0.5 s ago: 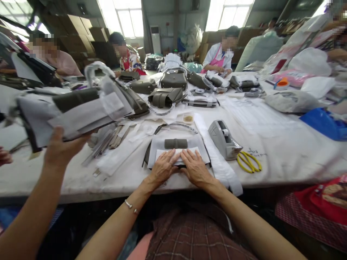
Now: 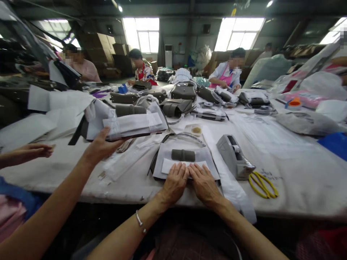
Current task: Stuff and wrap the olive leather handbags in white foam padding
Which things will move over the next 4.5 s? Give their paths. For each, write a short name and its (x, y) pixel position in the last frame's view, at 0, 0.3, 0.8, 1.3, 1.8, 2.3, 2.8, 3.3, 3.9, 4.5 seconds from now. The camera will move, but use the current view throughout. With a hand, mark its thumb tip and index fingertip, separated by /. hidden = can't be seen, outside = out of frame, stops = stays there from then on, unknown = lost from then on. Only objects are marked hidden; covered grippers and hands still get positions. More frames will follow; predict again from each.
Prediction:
rolled white foam tube: hidden hidden hidden hidden hidden hidden hidden (165, 186) (172, 180) (168, 180)
left hand: (185, 176)/(189, 168) (187, 178)/(188, 167) (191, 181)/(189, 167) (192, 181)/(188, 170) (127, 233)/(132, 230) unknown
right hand: (194, 178)/(187, 167) (189, 176)/(186, 168) (191, 166)/(187, 169) (189, 169)/(184, 164) (187, 181)/(182, 166) (185, 179)/(182, 165) (185, 180)/(181, 167) (184, 176)/(181, 166) (188, 181)/(182, 169) (190, 180)/(182, 167)

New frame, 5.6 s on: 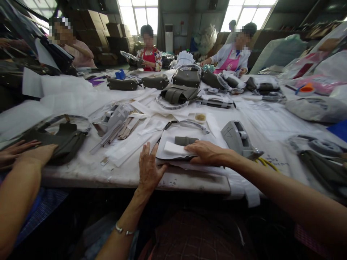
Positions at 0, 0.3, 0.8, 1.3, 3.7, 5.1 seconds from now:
olive leather handbag with white foam wrap: (184, 148) (184, 148) (184, 148) (184, 148) (186, 150) (183, 139)
left hand: (165, 161)/(157, 146) (163, 162)/(162, 147) (183, 160)/(190, 148) (189, 167)/(194, 157) (189, 163)/(193, 156) (177, 149)/(175, 138)
right hand: (192, 162)/(187, 154) (191, 169)/(186, 154) (193, 161)/(186, 153) (202, 164)/(194, 156) unknown

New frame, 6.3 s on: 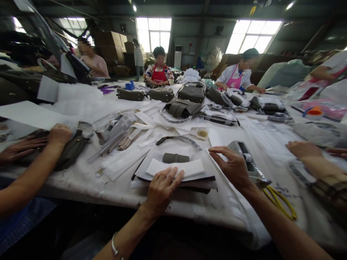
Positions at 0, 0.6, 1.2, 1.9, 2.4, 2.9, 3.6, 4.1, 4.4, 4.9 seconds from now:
long white foam strip: (200, 208) (200, 208) (200, 208) (200, 208) (200, 208) (200, 208) (200, 208) (199, 145) (191, 150) (189, 146)
long white foam strip: hidden (221, 166) (219, 165) (221, 182) (220, 175) (218, 163) (219, 174) (217, 182) stops
left hand: (176, 182)/(185, 173) (179, 187)/(186, 179) (177, 185)/(186, 177) (177, 185)/(186, 177) (178, 185)/(185, 176) (178, 185)/(185, 177) (177, 185)/(185, 177) (178, 185)/(185, 177) (173, 187)/(182, 179) (175, 188)/(183, 180)
right hand: (212, 153)/(209, 151) (187, 148)/(186, 145) (217, 176)/(219, 175) (214, 147)/(213, 142) (217, 142)/(216, 138) (217, 131)/(216, 124) (224, 159)/(216, 163) (199, 149)/(197, 149) (188, 159)/(186, 160) (187, 154)/(186, 150)

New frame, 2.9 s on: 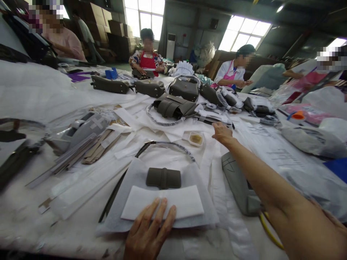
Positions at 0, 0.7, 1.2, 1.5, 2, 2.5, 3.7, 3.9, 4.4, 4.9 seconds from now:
long white foam strip: (194, 251) (194, 251) (193, 160) (184, 164) (181, 157) (188, 161) (182, 197) (185, 191) (192, 190) (186, 180)
long white foam strip: (216, 181) (219, 202) (228, 244) stops
left hand: (165, 227)/(175, 209) (163, 226)/(176, 211) (165, 225)/(175, 211) (158, 230)/(171, 215) (161, 231)/(172, 216) (161, 230)/(172, 215) (178, 232)/(174, 220) (180, 198)/(175, 201) (181, 207)/(190, 200) (179, 206)/(189, 197)
right hand: (213, 137)/(212, 128) (221, 173)/(211, 178) (193, 163)/(191, 163) (179, 177)/(177, 178) (178, 166)/(177, 161) (189, 165)/(191, 165) (186, 221)/(185, 227) (188, 219)/(187, 227) (190, 194)/(191, 198) (180, 172)/(181, 177)

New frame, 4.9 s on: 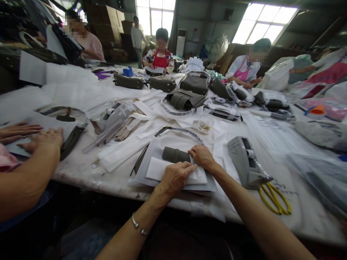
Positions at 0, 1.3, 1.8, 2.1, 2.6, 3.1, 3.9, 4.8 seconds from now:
long white foam strip: (194, 157) (199, 172) (203, 182) (202, 186) (201, 189) (202, 191) (200, 184) (202, 172)
left hand: (188, 172)/(197, 167) (195, 181)/(199, 182) (200, 190)/(201, 189) (200, 187)/(196, 189) (199, 191)/(198, 190) (195, 192)/(200, 192) (191, 187)/(198, 190) (194, 191)/(195, 189)
right hand: (189, 151)/(190, 156) (195, 185)/(197, 168) (199, 187)/(196, 181) (204, 195)/(197, 190) (206, 204)/(198, 194) (204, 213)/(196, 194) (206, 209)/(200, 206) (202, 177)/(198, 176)

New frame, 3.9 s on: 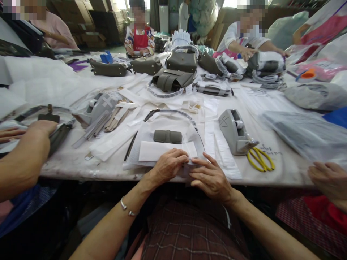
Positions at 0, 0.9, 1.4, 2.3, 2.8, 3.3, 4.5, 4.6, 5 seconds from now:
long white foam strip: (190, 157) (191, 148) (190, 148) (190, 151) (190, 151) (191, 155) (192, 171) (192, 173) (191, 179)
right hand: (195, 177)/(190, 176) (192, 151)/(188, 151) (186, 141)/(186, 141) (185, 138)/(184, 138) (210, 180)/(204, 178) (198, 171)/(193, 167) (195, 190)/(196, 186) (196, 190)/(198, 186) (192, 187)/(195, 188)

